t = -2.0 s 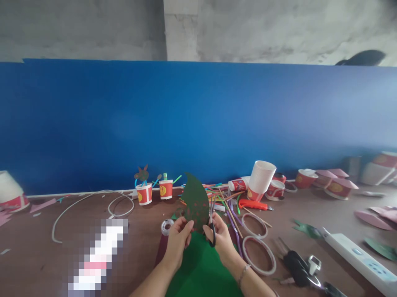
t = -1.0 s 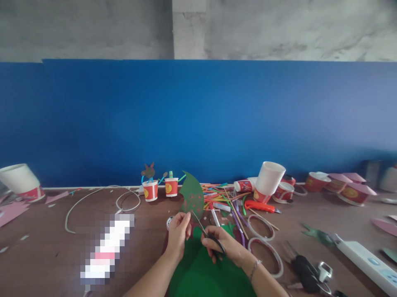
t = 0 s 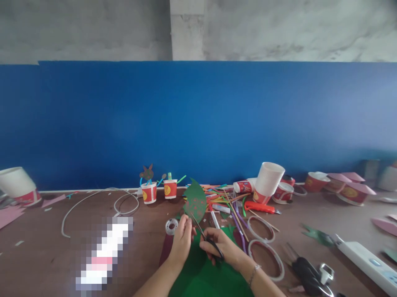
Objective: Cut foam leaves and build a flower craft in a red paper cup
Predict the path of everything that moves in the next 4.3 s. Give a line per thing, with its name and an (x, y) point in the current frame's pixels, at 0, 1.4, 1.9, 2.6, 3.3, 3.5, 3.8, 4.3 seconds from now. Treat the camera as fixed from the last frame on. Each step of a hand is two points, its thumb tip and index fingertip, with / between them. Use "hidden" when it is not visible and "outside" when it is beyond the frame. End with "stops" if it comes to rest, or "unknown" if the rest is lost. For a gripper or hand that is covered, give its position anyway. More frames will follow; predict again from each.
green leaf-shaped foam piece with red markings: (196, 200) (199, 200) (202, 201) (201, 201) (206, 199) (208, 199) (210, 200) (212, 201)
left hand: (192, 219)/(192, 229) (192, 217)/(191, 228) (193, 218)/(192, 229) (196, 221)/(195, 232) (196, 223)/(194, 231) stops

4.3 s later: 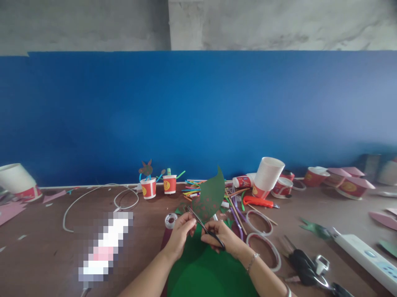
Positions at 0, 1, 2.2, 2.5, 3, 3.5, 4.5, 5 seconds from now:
green leaf-shaped foam piece with red markings: (211, 196) (227, 218) (221, 223) (221, 225) (219, 228) (213, 233) (205, 229) (206, 229)
black-handled scissors: (208, 230) (210, 235) (231, 209) (227, 212) (225, 212) (225, 217) (222, 236) (222, 238)
left hand: (196, 220)/(193, 227) (195, 223)/(190, 226) (199, 222)/(203, 217) (197, 220)/(200, 217) (183, 212)/(184, 209) (199, 217)/(201, 224) (191, 215)/(187, 229) (192, 216)/(187, 229)
right hand: (200, 240)/(204, 239) (200, 241)/(213, 248) (224, 210)/(225, 203) (231, 220)/(225, 210) (224, 220)/(222, 212) (217, 215)/(216, 213) (206, 234)/(202, 230) (207, 229)/(200, 226)

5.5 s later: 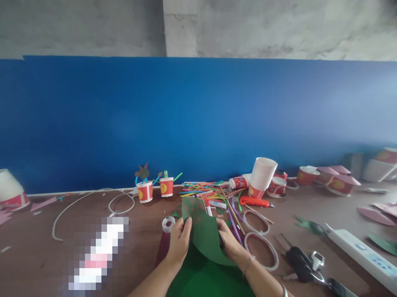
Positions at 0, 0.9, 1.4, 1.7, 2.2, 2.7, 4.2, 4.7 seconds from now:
green leaf-shaped foam piece with red markings: (205, 231) (208, 232) (207, 232) (207, 231) (206, 233) (203, 232) hidden (195, 222)
black-handled scissors: (221, 239) hidden hidden hidden hidden (220, 235) (213, 224) (214, 222)
left hand: (191, 218)/(188, 232) (195, 220)/(199, 226) (193, 219)/(198, 227) (193, 219)/(195, 228) (194, 219)/(192, 232) (192, 219)/(189, 231) unknown
right hand: (204, 230)/(200, 225) (206, 232)/(205, 226) (205, 232)/(201, 225) (204, 232)/(200, 224) (205, 229)/(201, 225) (204, 229)/(199, 226) (208, 233)/(208, 231) (206, 226)/(207, 226)

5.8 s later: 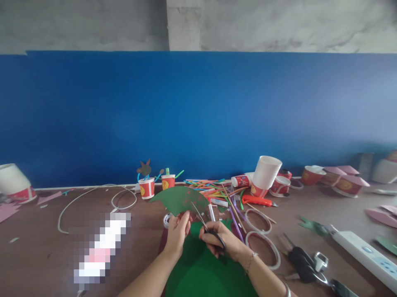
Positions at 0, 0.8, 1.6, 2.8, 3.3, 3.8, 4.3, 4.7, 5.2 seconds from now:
green leaf-shaped foam piece with red markings: (182, 200) (187, 200) (189, 201) (191, 203) (190, 201) (192, 201) (195, 201) (197, 201) (199, 203)
left hand: (189, 211)/(191, 223) (190, 211)/(191, 222) (192, 211)/(190, 218) (195, 213)/(192, 222) (194, 214)/(192, 225) (196, 216)/(194, 227) stops

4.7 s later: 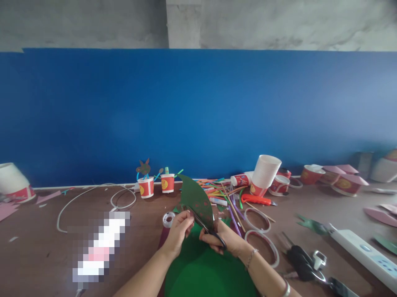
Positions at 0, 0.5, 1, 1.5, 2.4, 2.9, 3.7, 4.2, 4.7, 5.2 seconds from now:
green leaf-shaped foam piece with red markings: (196, 200) (198, 202) (201, 206) (201, 205) (205, 205) (207, 204) (166, 203) (173, 211) stops
black-handled scissors: (208, 231) (208, 231) (210, 231) (210, 232) (213, 230) (217, 227) (205, 226) stops
left hand: (194, 217)/(189, 227) (193, 217)/(189, 225) (190, 213)/(185, 226) (187, 217)/(183, 225) (186, 216)/(186, 221) (188, 214)/(191, 218) (185, 207)/(187, 223) (194, 214)/(189, 233) stops
right hand: (200, 237)/(202, 238) (200, 237)/(202, 238) (202, 239)/(208, 241) (205, 241)/(210, 235) (208, 239)/(211, 239) (214, 236)/(215, 235) (195, 231)/(196, 229) (195, 228)/(197, 228) (194, 228)/(198, 231) (195, 227)/(199, 231)

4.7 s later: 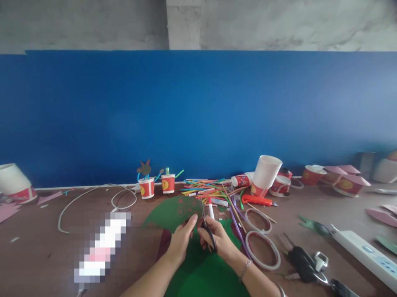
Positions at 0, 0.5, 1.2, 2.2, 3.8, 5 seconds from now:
green leaf-shaped foam piece with red markings: (174, 213) (173, 213) (173, 212) (171, 211) hidden (177, 199)

